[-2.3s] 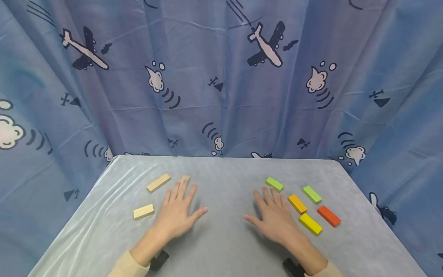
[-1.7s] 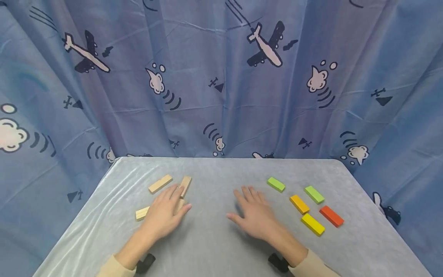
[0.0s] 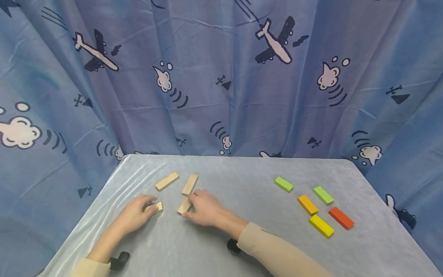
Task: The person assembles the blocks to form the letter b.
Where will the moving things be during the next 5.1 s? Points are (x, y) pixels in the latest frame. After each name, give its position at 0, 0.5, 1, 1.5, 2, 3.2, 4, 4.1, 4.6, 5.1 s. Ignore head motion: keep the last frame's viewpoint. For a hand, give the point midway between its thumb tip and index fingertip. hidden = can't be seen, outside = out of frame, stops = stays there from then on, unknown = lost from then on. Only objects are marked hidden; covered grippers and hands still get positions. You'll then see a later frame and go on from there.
light wooden block: (185, 206) (185, 206) (188, 207) (200, 211) (217, 211) (247, 211) stops
left hand: (166, 202) (164, 206) (168, 207) (169, 209) (168, 210) (169, 211) (169, 211) (169, 210) (167, 213) (171, 213)
right hand: (193, 205) (192, 207) (197, 207) (207, 210) (224, 212) (253, 210) stops

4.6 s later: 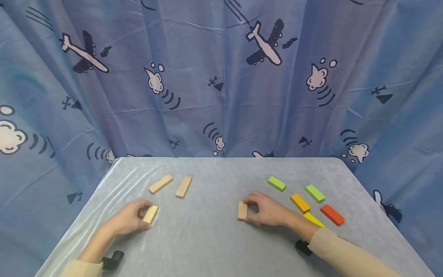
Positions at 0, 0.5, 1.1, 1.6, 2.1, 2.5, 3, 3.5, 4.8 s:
light wooden block: (150, 215) (154, 215) (176, 215) (196, 216) (212, 218) (222, 225) (230, 235) (231, 236) (235, 235)
light wooden block: (242, 211) (240, 211) (239, 212) (238, 211) (238, 211) (238, 211) (238, 211) (237, 212) (234, 215)
left hand: (161, 215) (165, 215) (185, 215) (205, 217) (222, 220) (233, 227) (240, 238) stops

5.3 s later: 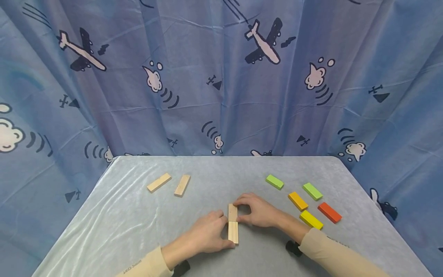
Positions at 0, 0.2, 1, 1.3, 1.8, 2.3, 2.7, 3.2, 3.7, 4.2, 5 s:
light wooden block: (183, 185) (183, 185) (183, 185) (183, 185) (183, 185) (183, 185) (183, 186) (184, 185) (185, 184) (188, 184) (209, 187)
left hand: (239, 234) (239, 235) (224, 214) (215, 203) (201, 185) (194, 175) (192, 177) (193, 184) (194, 183) (198, 182) (218, 187)

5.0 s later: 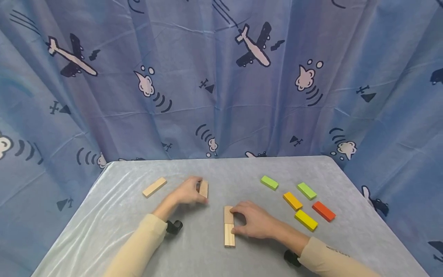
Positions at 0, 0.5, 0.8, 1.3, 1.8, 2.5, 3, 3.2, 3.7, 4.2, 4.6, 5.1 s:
light wooden block: (204, 189) (213, 187) (220, 186) (226, 190) (227, 192) stops
left hand: (213, 189) (222, 186) (228, 185) (236, 194) (236, 191) (237, 191) (236, 191) (236, 190) (224, 186) (202, 179) (183, 174) (170, 178)

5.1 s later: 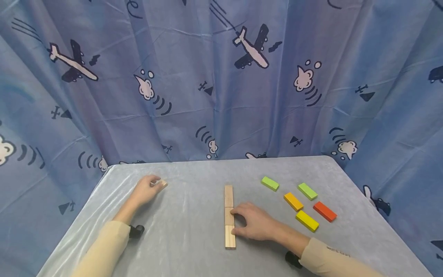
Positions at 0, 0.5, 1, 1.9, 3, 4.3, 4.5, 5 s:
light wooden block: (160, 185) (160, 187) (161, 189) (173, 186) (202, 180) (223, 171) (225, 172) (227, 175)
left hand: (170, 180) (169, 186) (170, 189) (184, 186) (212, 180) (233, 170) (234, 171) (236, 175)

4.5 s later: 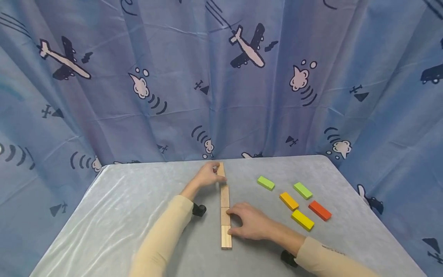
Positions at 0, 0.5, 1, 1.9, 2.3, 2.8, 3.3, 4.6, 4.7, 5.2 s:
left hand: (231, 171) (232, 174) (232, 175) (231, 175) (230, 175) (229, 181) (231, 190) (232, 203) (232, 203) (233, 206)
right hand: (234, 222) (234, 221) (234, 222) (234, 221) (233, 222) (245, 221) (265, 216) (296, 200) stops

